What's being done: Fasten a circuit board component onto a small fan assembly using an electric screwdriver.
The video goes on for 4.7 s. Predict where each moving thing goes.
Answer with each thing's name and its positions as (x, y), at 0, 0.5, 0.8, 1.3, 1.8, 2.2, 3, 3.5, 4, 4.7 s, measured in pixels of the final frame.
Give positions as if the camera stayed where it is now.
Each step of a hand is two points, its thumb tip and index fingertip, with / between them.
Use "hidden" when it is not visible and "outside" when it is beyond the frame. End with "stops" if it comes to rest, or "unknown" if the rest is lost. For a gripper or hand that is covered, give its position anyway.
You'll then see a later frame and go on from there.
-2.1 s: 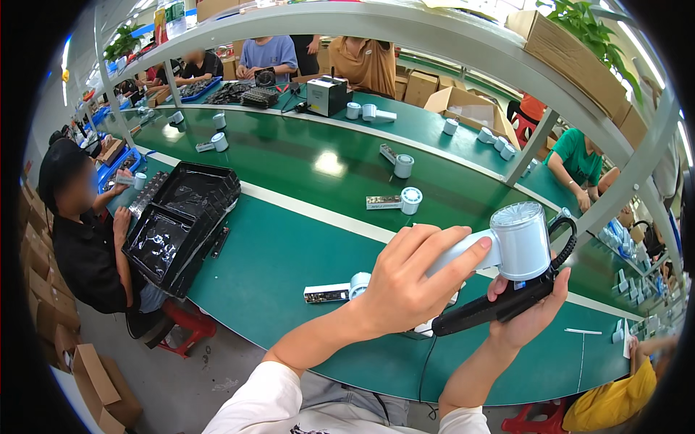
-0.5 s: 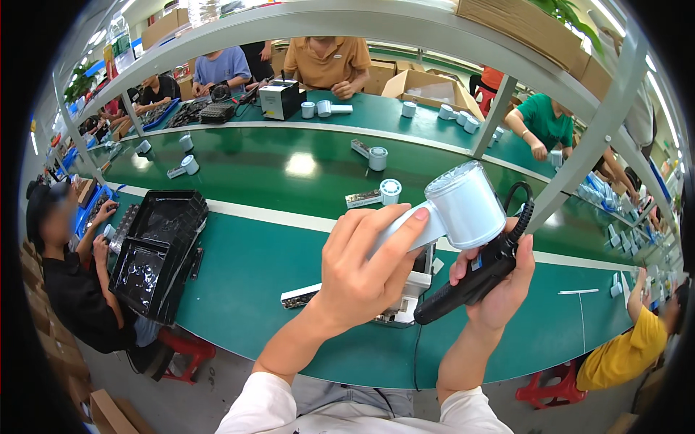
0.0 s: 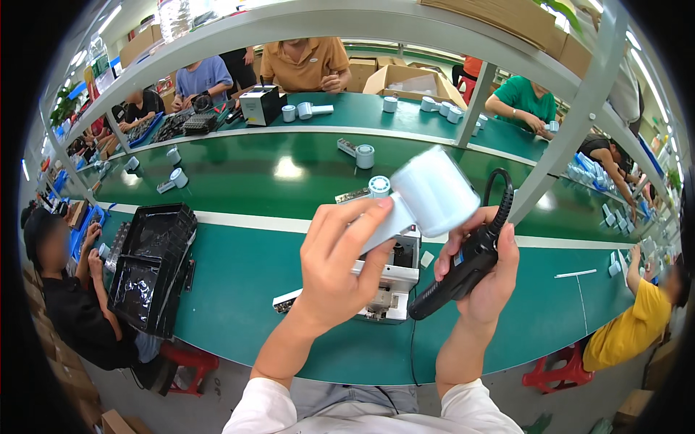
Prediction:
black electric screwdriver: (456, 277) (557, 279) (536, 266) (515, 245) (548, 285) (533, 348) (371, 367) (495, 337) (538, 307) (528, 273)
light blue handheld fan: (415, 204) (333, 144) (330, 159) (340, 150) (353, 175) stops
light blue handheld fan: hidden hidden hidden hidden (539, 239) (510, 307) (349, 346) stops
light blue handheld fan: (368, 191) (368, 191) (368, 191) (368, 191) (368, 191) (382, 192) (234, 284) (230, 294) stops
left hand: (384, 238)/(385, 202) (308, 158)/(308, 155) (309, 160)/(311, 164) (323, 159)/(321, 155) (385, 193)/(378, 178) (369, 200)/(369, 191) (246, 300)/(220, 277) (374, 383)/(362, 369) stops
right hand: (515, 226)/(471, 225) (568, 217)/(562, 229) (527, 214)/(533, 230) (516, 199)/(520, 206) (544, 249)/(547, 252) (516, 339)/(530, 322) (365, 380)/(374, 356) (526, 293)/(524, 272) (565, 239)/(555, 239) (583, 267)/(576, 236)

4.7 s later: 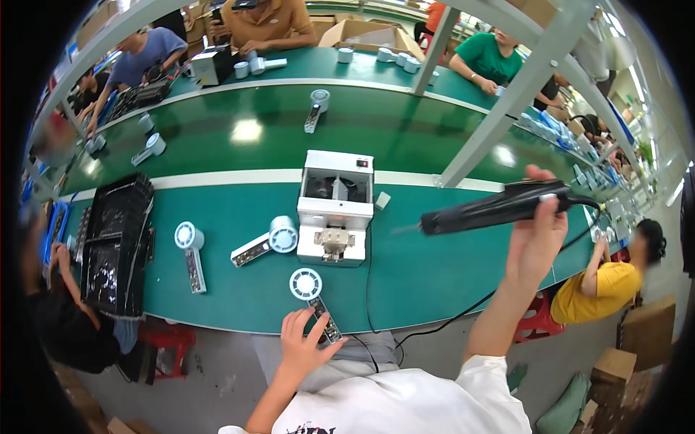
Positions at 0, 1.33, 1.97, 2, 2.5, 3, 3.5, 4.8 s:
black electric screwdriver: (494, 209) (379, 195) (380, 272) (378, 272) (361, 270) (354, 276) (348, 286) (389, 260)
light blue handheld fan: (313, 298) (322, 298) (323, 296) (323, 296) (325, 298) (326, 298) (326, 298) (302, 282)
left hand: (342, 338)/(327, 317) (350, 335)/(334, 315) (348, 334)/(333, 313) (349, 334)/(333, 313) (351, 334)/(336, 315) (352, 333)/(337, 315) (353, 334)/(337, 315) (337, 316)/(327, 301)
right hand: (553, 204)/(544, 176) (432, 181)/(369, 159) (463, 288)/(380, 226) (460, 290)/(377, 227) (425, 274)/(358, 226) (414, 301)/(353, 237) (398, 325)/(342, 261) (455, 252)/(393, 220)

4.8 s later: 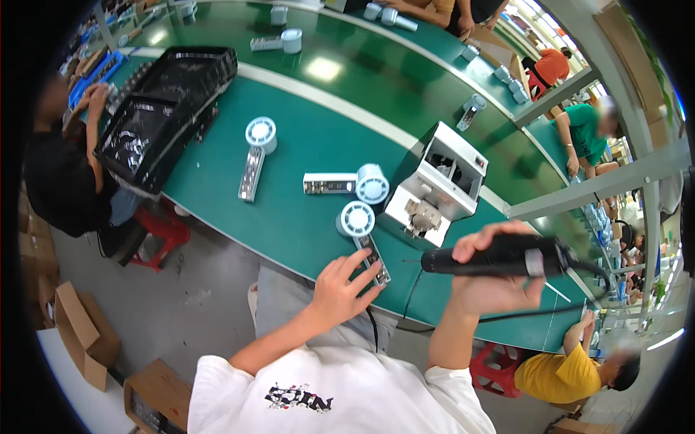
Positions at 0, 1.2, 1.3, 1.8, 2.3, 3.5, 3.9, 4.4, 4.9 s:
black electric screwdriver: (494, 258) (453, 312) (453, 309) (513, 228) (499, 260) (477, 290) (473, 295) (471, 294) (473, 282)
right hand: (551, 278)/(514, 226) (486, 363)/(459, 288) (481, 360)/(456, 286) (577, 249)/(531, 189) (564, 285)/(510, 224) (533, 326)/(490, 261) (524, 332)/(476, 271) (520, 329)/(472, 271) (539, 305)/(482, 250)

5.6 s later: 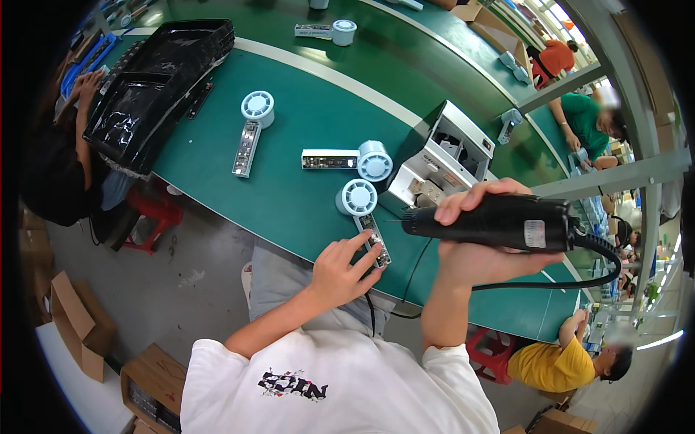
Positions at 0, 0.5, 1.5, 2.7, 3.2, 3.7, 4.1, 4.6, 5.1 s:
black electric screwdriver: (489, 222) (448, 206) (447, 213) (449, 222) (440, 232) (506, 224) (578, 240) (587, 242) (587, 242)
light blue handheld fan: (364, 216) (363, 217) hidden (362, 217) (363, 217) (366, 215) (345, 232) (492, 47) (485, 93)
right hand: (564, 267)/(498, 185) (527, 236)/(439, 170) (530, 253)/(439, 176) (531, 266)/(441, 185) (509, 260)/(415, 186) (583, 267)/(533, 186) (622, 263)/(610, 216) (614, 277)/(607, 229) (610, 279)/(605, 229)

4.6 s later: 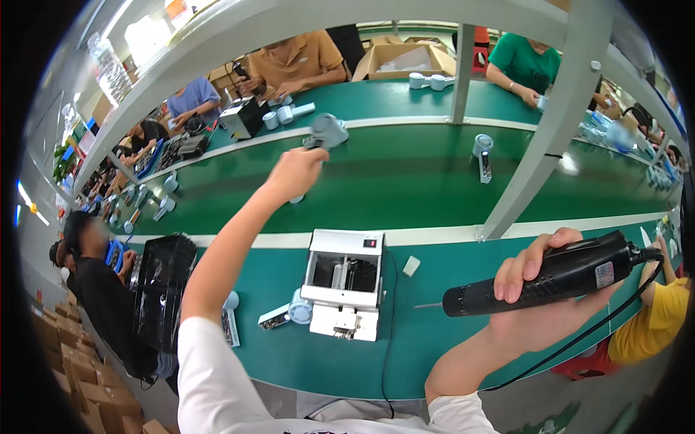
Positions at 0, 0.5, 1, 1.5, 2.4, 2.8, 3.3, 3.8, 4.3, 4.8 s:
black electric screwdriver: (538, 278) (541, 274) (504, 282) (479, 311) (313, 326) (335, 332) (355, 304) (307, 355) (296, 352) (288, 360)
light blue handheld fan: (324, 136) (379, 172) stops
light blue handheld fan: (295, 197) (295, 197) (295, 195) (265, 335) (321, 347) (333, 336) (334, 327) (336, 340) (338, 347) (337, 347)
left hand: (316, 163)/(325, 159) (350, 170)/(366, 154) (277, 210)/(279, 187) (273, 365)/(258, 354) (342, 391)/(316, 369) (356, 384)/(325, 364) (364, 377)/(332, 361) (357, 381)/(330, 366) stops
right hand: (620, 280)/(560, 238) (618, 283)/(560, 236) (599, 254)/(522, 235) (600, 286)/(495, 253) (355, 309)/(292, 300) (355, 327)/(295, 297) (382, 311)/(307, 269) (353, 373)/(283, 327) (326, 365)/(280, 325) (321, 392)/(277, 340)

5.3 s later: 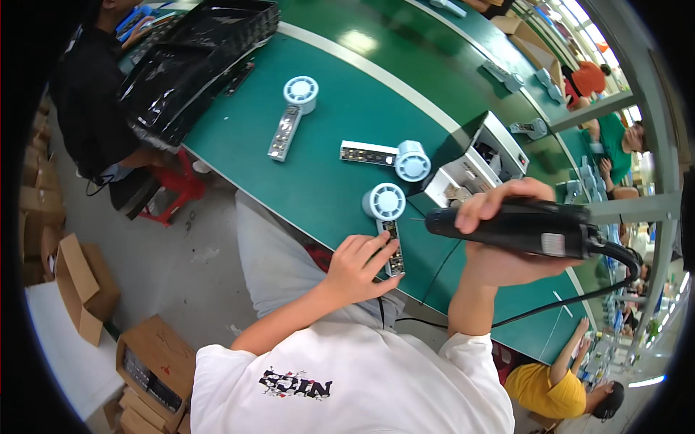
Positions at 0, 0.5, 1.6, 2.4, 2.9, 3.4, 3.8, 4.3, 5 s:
black electric screwdriver: (510, 228) (558, 215) (510, 299) (500, 294) (488, 293) (554, 234) (542, 239) (519, 288) (508, 283)
left hand: (397, 271)/(396, 244) (408, 268)/(411, 242) stops
right hand: (586, 269)/(518, 185) (618, 247)/(575, 179) (570, 342)/(533, 275) (555, 339)/(519, 273) (501, 316)/(498, 281) (618, 281)/(580, 193) (603, 289)/(556, 205) (575, 332)/(545, 260) (558, 328)/(520, 261)

